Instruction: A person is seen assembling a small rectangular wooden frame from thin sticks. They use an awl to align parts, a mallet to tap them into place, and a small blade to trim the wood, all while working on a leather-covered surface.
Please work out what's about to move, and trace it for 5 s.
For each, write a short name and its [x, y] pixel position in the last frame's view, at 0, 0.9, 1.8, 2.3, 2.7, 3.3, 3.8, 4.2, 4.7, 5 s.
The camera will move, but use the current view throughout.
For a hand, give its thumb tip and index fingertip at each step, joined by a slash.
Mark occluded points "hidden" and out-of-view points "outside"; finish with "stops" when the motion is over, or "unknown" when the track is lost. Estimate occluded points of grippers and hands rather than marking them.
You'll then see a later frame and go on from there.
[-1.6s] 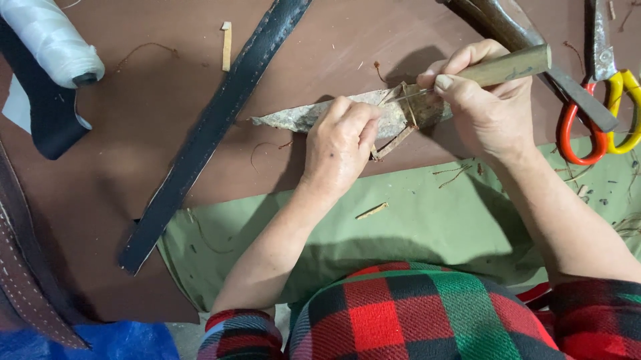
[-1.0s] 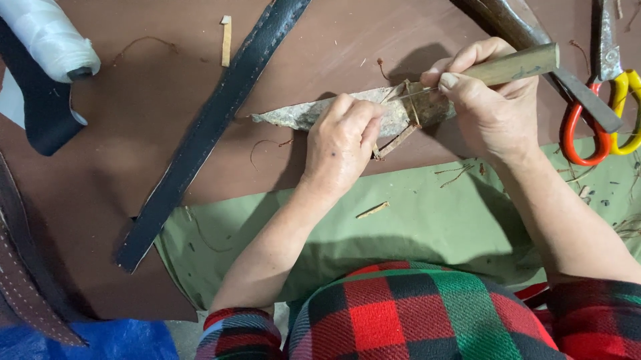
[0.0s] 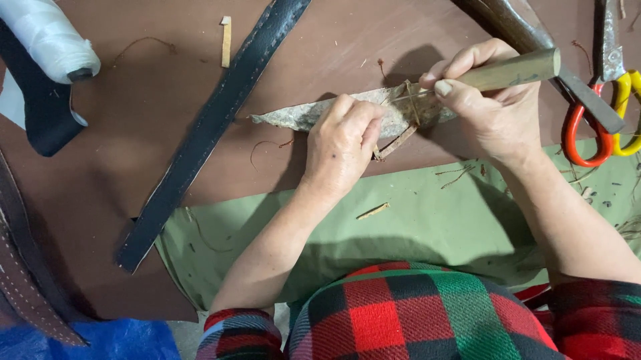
wooden-handled awl: [492, 76] [501, 70] [495, 74] [494, 74] [493, 75] [478, 98] [492, 90] [507, 80] [485, 75] [481, 76]
right hand: [436, 81]/[446, 77] [456, 69]/[468, 66] [449, 74]/[458, 70] [448, 75]/[457, 70] [444, 74]/[456, 71] [415, 100]/[433, 86] [438, 89]/[458, 81] [425, 101]/[435, 84] [412, 88]/[428, 84] [409, 89]/[426, 86]

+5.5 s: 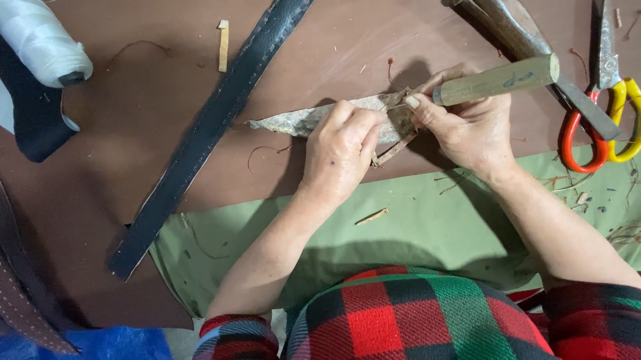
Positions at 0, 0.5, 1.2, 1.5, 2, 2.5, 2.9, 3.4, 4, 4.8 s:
wooden-handled awl: [479, 86] [482, 87] [475, 92] [430, 120] [410, 95] [391, 93] [399, 112] [404, 105] [496, 145] [446, 151]
chisel with thick dark wooden handle (used as mallet): [531, 49] [531, 49] [531, 49] [531, 49] [531, 49] [549, 8] [588, 118] [514, 57] [528, 79] [528, 79]
small rectangular stick frame: [395, 127] [395, 127] [395, 127] [387, 140] [404, 159] [394, 144] [399, 154] [394, 154] [379, 97] [378, 114]
left hand: [374, 127]/[384, 120] [372, 128]/[384, 120] [374, 126]/[382, 120] [375, 124]/[375, 120] [422, 125]/[424, 88] [408, 112]/[403, 79] [406, 119]/[413, 87] [418, 123]/[416, 89] [356, 108]/[371, 101] [370, 101]/[375, 88]
right hand: [408, 97]/[425, 95] [410, 97]/[426, 92] [406, 101]/[422, 96] [393, 117]/[394, 110] [410, 120]/[412, 94] [527, 56]/outside [538, 161]/[588, 102] [495, 76]/[535, 23] [503, 159]/[532, 136] [451, 166]/[458, 154]

